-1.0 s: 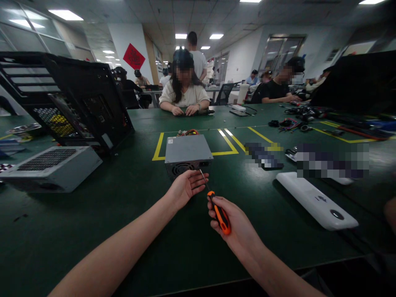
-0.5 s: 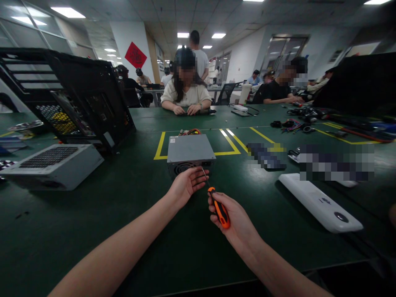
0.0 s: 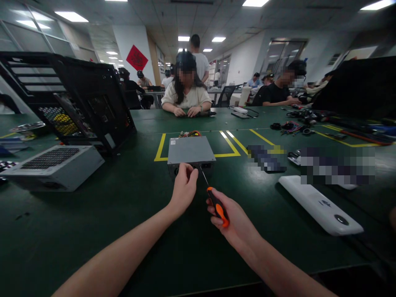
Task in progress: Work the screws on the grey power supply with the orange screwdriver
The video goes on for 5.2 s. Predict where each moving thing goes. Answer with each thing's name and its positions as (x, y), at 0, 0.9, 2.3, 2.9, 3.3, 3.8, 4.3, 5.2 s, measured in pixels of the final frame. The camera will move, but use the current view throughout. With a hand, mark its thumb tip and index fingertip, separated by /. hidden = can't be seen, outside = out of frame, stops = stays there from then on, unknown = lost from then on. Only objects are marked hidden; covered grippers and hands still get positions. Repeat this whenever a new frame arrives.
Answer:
orange and black screwdriver: (216, 204) (216, 206) (210, 194) (201, 205) (201, 204) (201, 205) (199, 207) (203, 204)
right hand: (212, 192)/(209, 194) (209, 194)/(210, 197) (209, 212)/(200, 205) (203, 231)/(192, 211) (201, 233)/(201, 211) (200, 232)/(200, 210) (198, 233)/(199, 213) (202, 229)/(203, 213)

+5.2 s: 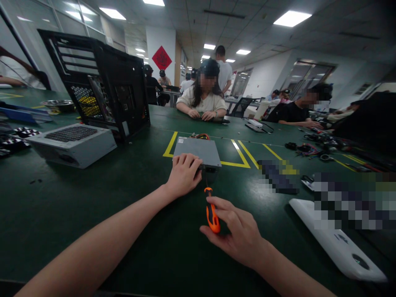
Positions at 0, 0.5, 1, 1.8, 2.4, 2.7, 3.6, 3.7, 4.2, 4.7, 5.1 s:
orange and black screwdriver: (211, 207) (214, 204) (215, 194) (214, 195) (211, 200) (213, 202) (214, 198) (209, 192) (222, 195) (217, 204) (219, 206)
right hand: (206, 233)/(211, 217) (209, 224)/(209, 213) (219, 214)/(213, 203) (222, 214)/(215, 198) (213, 212)/(209, 200) (212, 207)/(214, 198) (212, 208)/(213, 194) (212, 209)/(210, 195) (220, 205)/(221, 195) (217, 208)/(220, 201) (217, 208)/(218, 201)

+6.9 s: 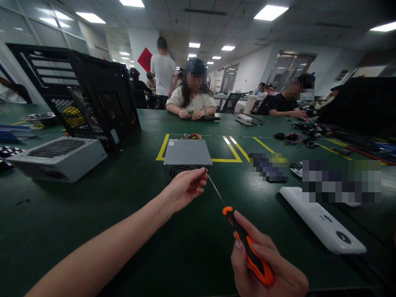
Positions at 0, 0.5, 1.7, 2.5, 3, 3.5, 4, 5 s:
orange and black screwdriver: (241, 235) (242, 235) (231, 215) (225, 208) (224, 207) (223, 204) (223, 205) (225, 195)
left hand: (205, 170)/(206, 172) (207, 172)/(210, 175) (201, 174)/(206, 179) (204, 179)/(207, 181) (204, 179)/(207, 182) (192, 173)/(197, 170) (187, 171)/(191, 163) (188, 172)/(191, 163)
right hand: (237, 243)/(245, 249) (238, 243)/(246, 247) (228, 223)/(226, 207) (222, 215)/(219, 199) (221, 214)/(218, 199) (222, 213)/(221, 204) (224, 212)/(223, 206) (222, 203)/(225, 194)

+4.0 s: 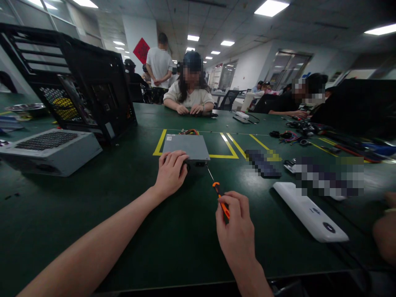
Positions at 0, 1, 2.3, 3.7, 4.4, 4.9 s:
orange and black screwdriver: (221, 198) (223, 189) (225, 191) stops
left hand: (185, 165)/(189, 158) (186, 167)/(190, 158) (191, 177)/(206, 166) stops
right hand: (221, 205)/(221, 200) (220, 196)/(224, 187) (223, 197)/(227, 191) (222, 196)/(226, 188) (221, 196)/(225, 189) (222, 199)/(225, 192)

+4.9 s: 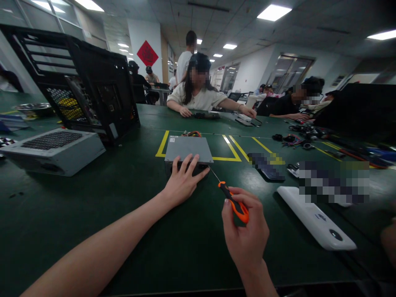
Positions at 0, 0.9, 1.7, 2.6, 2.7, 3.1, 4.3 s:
orange and black screwdriver: (230, 197) (213, 196) stops
left hand: (196, 181)/(209, 169) (193, 179)/(197, 176) (193, 167)/(196, 161) stops
right hand: (227, 203)/(230, 196) (213, 205)/(209, 194) (215, 202)/(214, 191) (216, 201)/(217, 192) (214, 202)/(217, 193) (215, 201)/(218, 192) (216, 201)/(215, 189)

